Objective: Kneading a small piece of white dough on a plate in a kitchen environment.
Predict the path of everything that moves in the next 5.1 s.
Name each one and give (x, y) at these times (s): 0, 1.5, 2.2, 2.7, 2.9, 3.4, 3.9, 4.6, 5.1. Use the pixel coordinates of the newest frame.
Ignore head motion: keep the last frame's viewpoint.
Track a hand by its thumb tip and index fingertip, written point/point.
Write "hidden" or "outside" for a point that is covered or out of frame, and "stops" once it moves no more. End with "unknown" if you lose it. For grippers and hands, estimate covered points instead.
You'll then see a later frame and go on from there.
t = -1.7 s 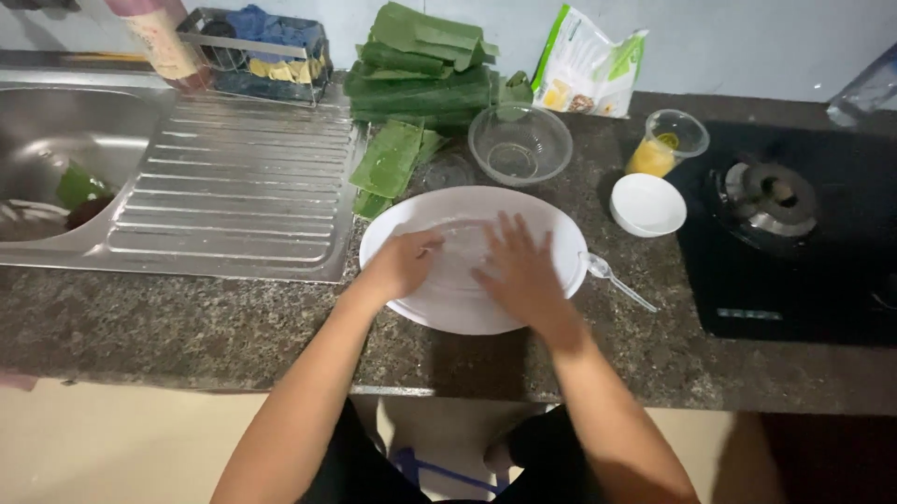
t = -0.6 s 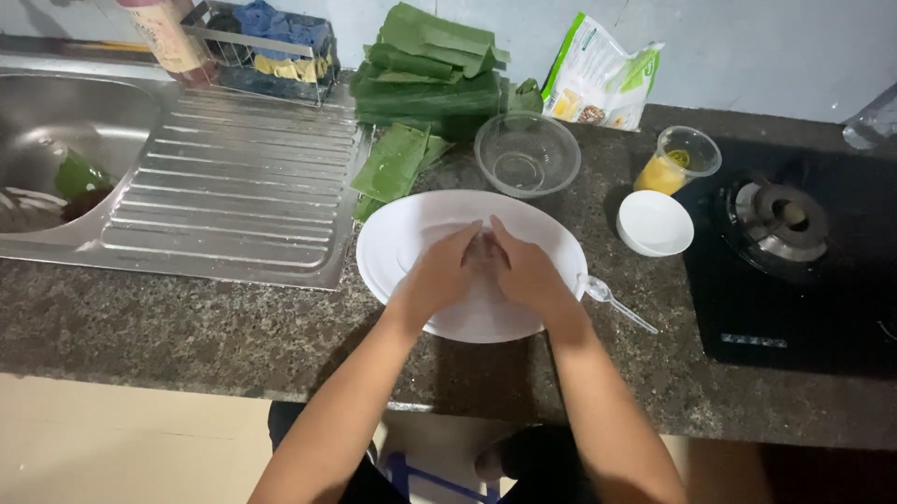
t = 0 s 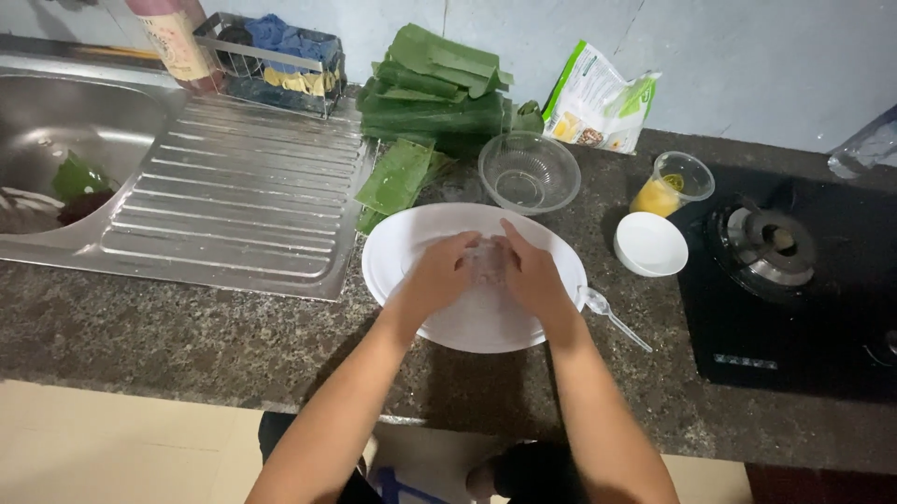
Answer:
white dough lump: (482, 258) (497, 253) (486, 280) (486, 276) (481, 279) (462, 266) (462, 269) hidden hidden
left hand: (467, 260)/(478, 234) (486, 257)/(493, 222) (490, 291)/(485, 247) (497, 288)/(484, 235) (496, 286)/(489, 233) (469, 276)/(459, 238) (467, 275)/(459, 239) (471, 282)/(478, 254) (541, 290)/(548, 271)
right hand: (513, 255)/(505, 223) (521, 252)/(512, 221) (516, 273)/(500, 243) (520, 282)/(512, 242) (500, 287)/(494, 253) (502, 285)/(482, 261) (507, 279)/(488, 251) (511, 342)/(531, 282) (571, 355)/(585, 297)

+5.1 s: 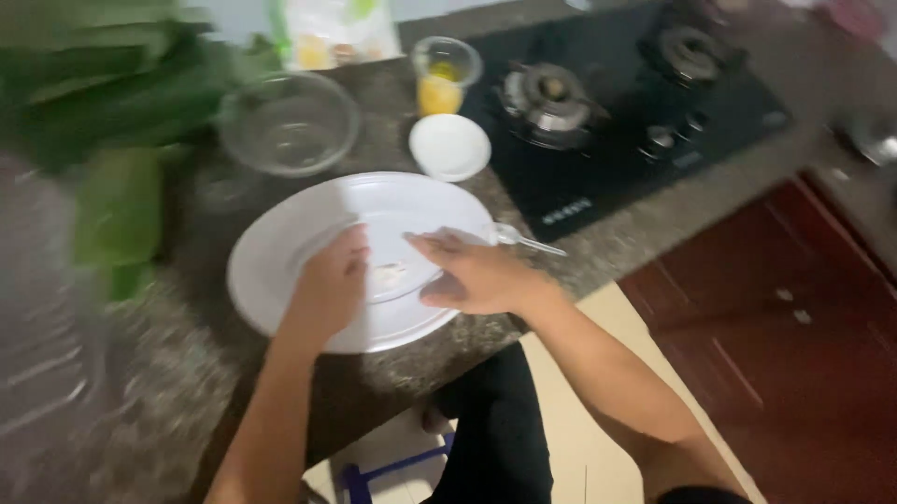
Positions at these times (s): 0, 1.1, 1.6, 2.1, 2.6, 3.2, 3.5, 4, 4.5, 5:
left hand: (363, 254)/(363, 228) (361, 243)/(361, 248) (354, 237)/(358, 223) (365, 252)/(370, 231) (362, 254)/(365, 233) (371, 262)/(367, 240) stops
right hand: (424, 301)/(409, 237) (397, 287)/(410, 260) (387, 280)/(383, 265) (400, 283)/(385, 267) (394, 263)/(391, 251) (389, 269)/(384, 258) (403, 281)/(390, 270) (399, 272)/(390, 265) (410, 272)/(394, 252) (420, 273)/(393, 255)

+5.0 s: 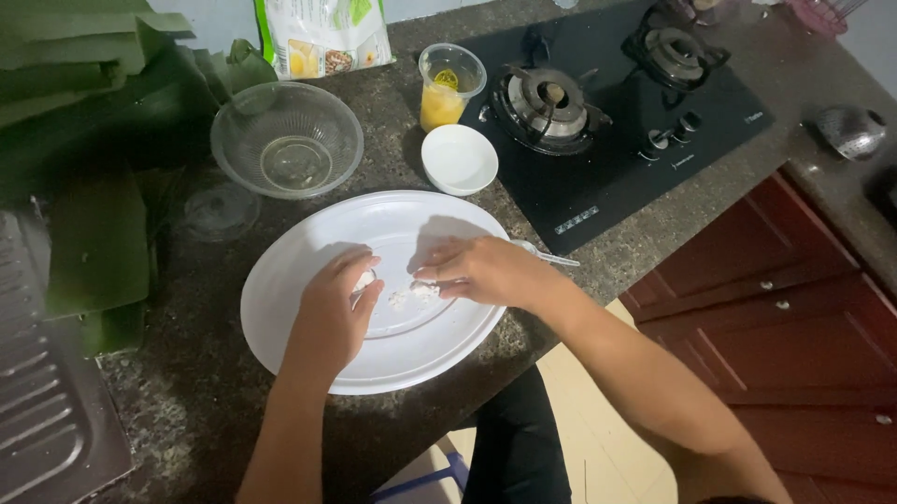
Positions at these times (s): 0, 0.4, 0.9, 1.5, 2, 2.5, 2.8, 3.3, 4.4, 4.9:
small white dough piece: (423, 288) (418, 290) (418, 293) (407, 298) (406, 295) (402, 297) (394, 296) hidden hidden hidden
right hand: (440, 296)/(410, 277) (432, 301)/(409, 272) (437, 295)/(415, 290) (426, 296)/(430, 298) (418, 283)/(416, 283) (413, 296)/(400, 274) (402, 309)/(387, 283) (384, 308)/(408, 272) (397, 296)/(412, 291) (410, 296)/(415, 301)

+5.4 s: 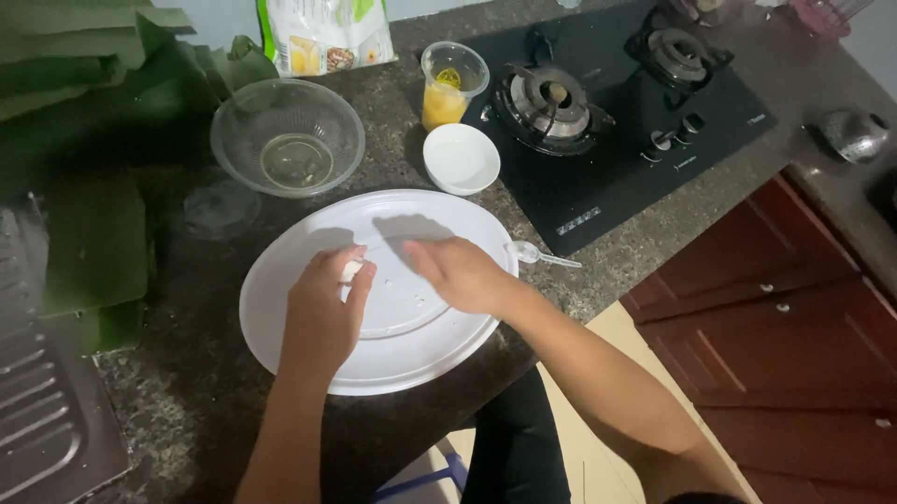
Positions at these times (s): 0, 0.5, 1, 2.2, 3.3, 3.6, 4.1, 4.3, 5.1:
white dough lump: (350, 272) hidden hidden hidden (404, 259) (411, 263) stops
left hand: (374, 268)/(363, 251) (389, 283)/(385, 261) (413, 282)/(399, 241) (403, 272)/(417, 249) (397, 256)/(410, 235) (398, 268)/(415, 250) (399, 255)/(421, 254) (400, 257)/(416, 244) (411, 278)/(425, 247)
right hand: (408, 245)/(413, 272) (425, 229)/(441, 272) (396, 244)/(399, 285) (435, 234)/(379, 293) (398, 271)/(387, 245) (413, 284)/(399, 262) (415, 270)/(393, 255) (416, 253)/(391, 254) (420, 264)/(404, 260)

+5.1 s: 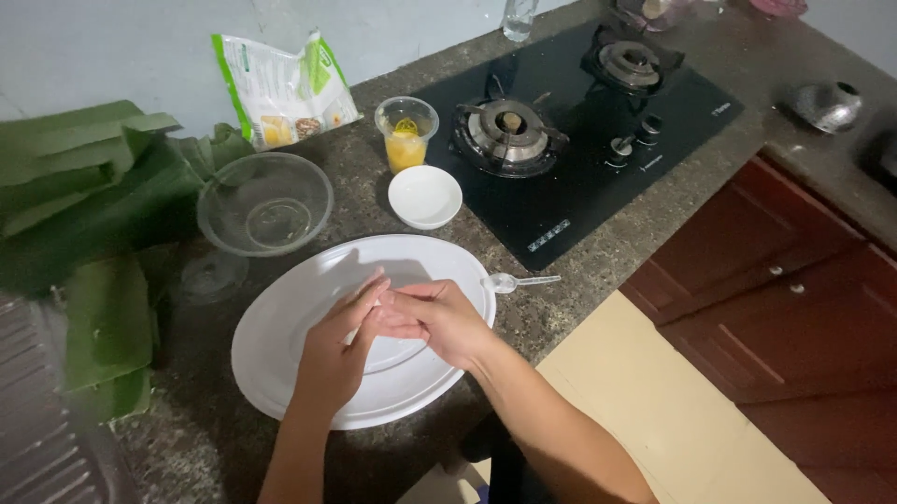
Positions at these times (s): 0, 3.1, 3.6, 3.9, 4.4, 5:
white dough lump: (377, 301) (359, 338) (359, 338) (359, 338) (359, 338) (356, 330)
small white dough piece: hidden (466, 337) (475, 336) (465, 338) (459, 334) (409, 313)
right hand: (385, 299)/(373, 297) (461, 337)/(463, 327) (462, 337)/(465, 327) (459, 337)/(461, 329) (456, 340)/(459, 327) (407, 322)/(410, 305)

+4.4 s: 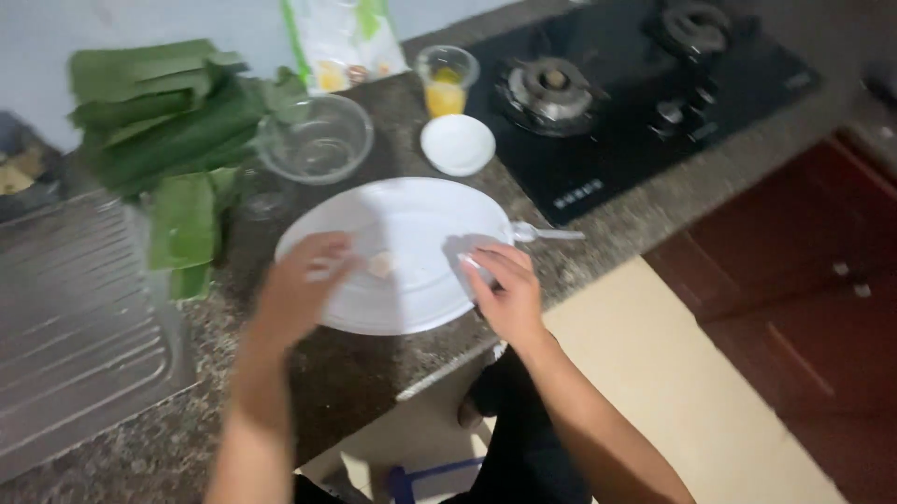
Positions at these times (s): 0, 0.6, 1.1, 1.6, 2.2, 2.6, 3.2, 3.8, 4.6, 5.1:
white dough lump: (380, 265) (380, 256) (372, 245) (377, 255) (345, 276) (346, 280) (329, 278) (320, 278) (306, 279) (306, 279)
small white dough piece: (468, 262) (427, 242) (440, 236) (415, 259) (370, 282) (379, 294) (376, 276) (375, 266) (353, 287) (337, 302)
left hand: (347, 260)/(344, 239) (388, 261)/(385, 245) (380, 249)/(377, 235) (379, 257)/(376, 245) (342, 286)/(343, 288) (347, 279)/(346, 285) (332, 280)/(332, 283) (332, 266)/(331, 250) (357, 270)/(353, 250) (355, 271)/(346, 250)
right hand: (465, 267)/(469, 256) (424, 249)/(429, 236) (438, 243)/(441, 231) (417, 264)/(416, 254) (376, 292)/(369, 283) (379, 305)/(379, 291) (376, 282)/(373, 276) (371, 252)/(370, 261) (356, 246)/(346, 266) (367, 238)/(347, 275)

